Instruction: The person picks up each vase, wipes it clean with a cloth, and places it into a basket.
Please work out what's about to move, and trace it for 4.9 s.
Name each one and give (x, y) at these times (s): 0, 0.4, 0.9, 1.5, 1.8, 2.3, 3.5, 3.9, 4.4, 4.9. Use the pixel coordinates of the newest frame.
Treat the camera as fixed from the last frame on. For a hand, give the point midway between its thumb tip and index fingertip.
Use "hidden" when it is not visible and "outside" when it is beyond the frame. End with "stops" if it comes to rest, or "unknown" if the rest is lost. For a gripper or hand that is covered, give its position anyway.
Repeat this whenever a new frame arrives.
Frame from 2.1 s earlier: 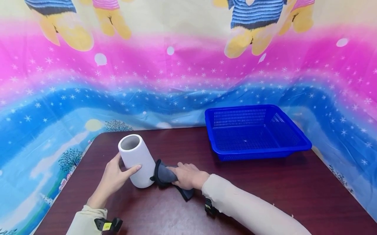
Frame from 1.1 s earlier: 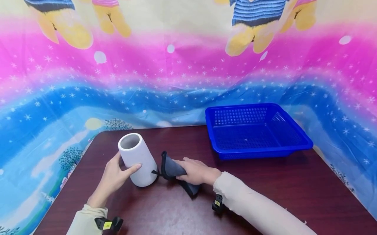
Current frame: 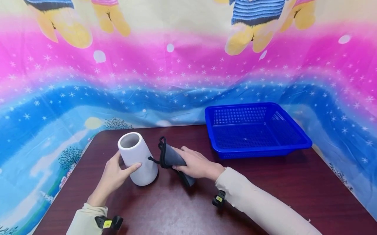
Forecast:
gray cloth with black trim: (174, 160) (171, 158) (167, 156) (162, 153) (160, 151) (156, 152) (154, 153) (154, 154) (154, 155) (156, 158)
right hand: (171, 157) (168, 155) (164, 152) (159, 149) (156, 148) (153, 149) (152, 156) (152, 156) (152, 158) (154, 159)

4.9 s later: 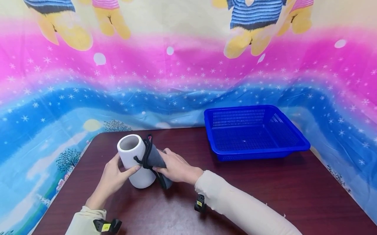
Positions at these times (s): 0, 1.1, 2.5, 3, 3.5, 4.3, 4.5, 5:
gray cloth with black trim: (155, 160) (157, 165) (160, 170) (161, 172) (162, 173) (164, 176) stops
right hand: (153, 161) (156, 166) (160, 169) (162, 172) (162, 174) (166, 178) stops

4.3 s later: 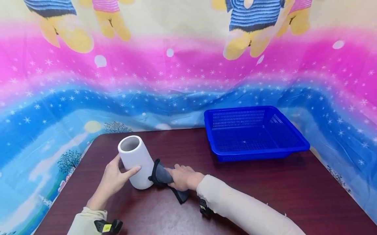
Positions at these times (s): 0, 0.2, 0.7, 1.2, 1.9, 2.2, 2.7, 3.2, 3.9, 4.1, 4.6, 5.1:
gray cloth with black trim: (164, 177) (165, 177) (166, 177) (170, 174) (173, 169) (173, 167) (172, 162) (170, 160) (165, 156) (163, 156) (160, 154) (157, 154)
right hand: (166, 178) (166, 179) (167, 178) (170, 174) (172, 168) (171, 165) (170, 160) (168, 160) (162, 155) (161, 155) (157, 154) (154, 155)

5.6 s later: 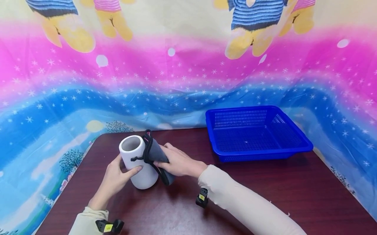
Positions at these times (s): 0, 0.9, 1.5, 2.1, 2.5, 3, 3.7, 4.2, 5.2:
gray cloth with black trim: (156, 155) (156, 157) (157, 160) (158, 163) (158, 164) (159, 164) (162, 171) (163, 173) (164, 174)
right hand: (155, 159) (155, 162) (156, 164) (157, 167) (157, 167) (158, 168) (161, 173) (162, 173) (165, 177)

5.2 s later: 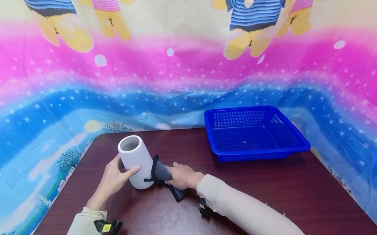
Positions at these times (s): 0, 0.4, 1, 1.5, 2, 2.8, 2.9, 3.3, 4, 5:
gray cloth with black trim: (163, 174) (163, 175) (165, 175) (165, 175) (167, 175) (170, 164) (168, 161) (159, 155) (152, 150) (151, 152)
right hand: (163, 177) (166, 178) (166, 177) (166, 177) (166, 176) (168, 165) (166, 163) (157, 155) (148, 149) (148, 154)

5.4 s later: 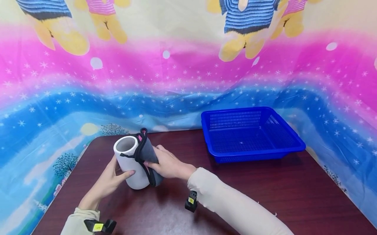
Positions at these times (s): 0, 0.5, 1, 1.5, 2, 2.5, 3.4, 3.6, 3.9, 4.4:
gray cloth with black trim: (148, 155) (149, 157) (151, 161) (154, 166) (155, 169) (156, 171) (159, 176) stops
right hand: (145, 159) (146, 160) (148, 164) (152, 170) (154, 171) (154, 171) (159, 179) stops

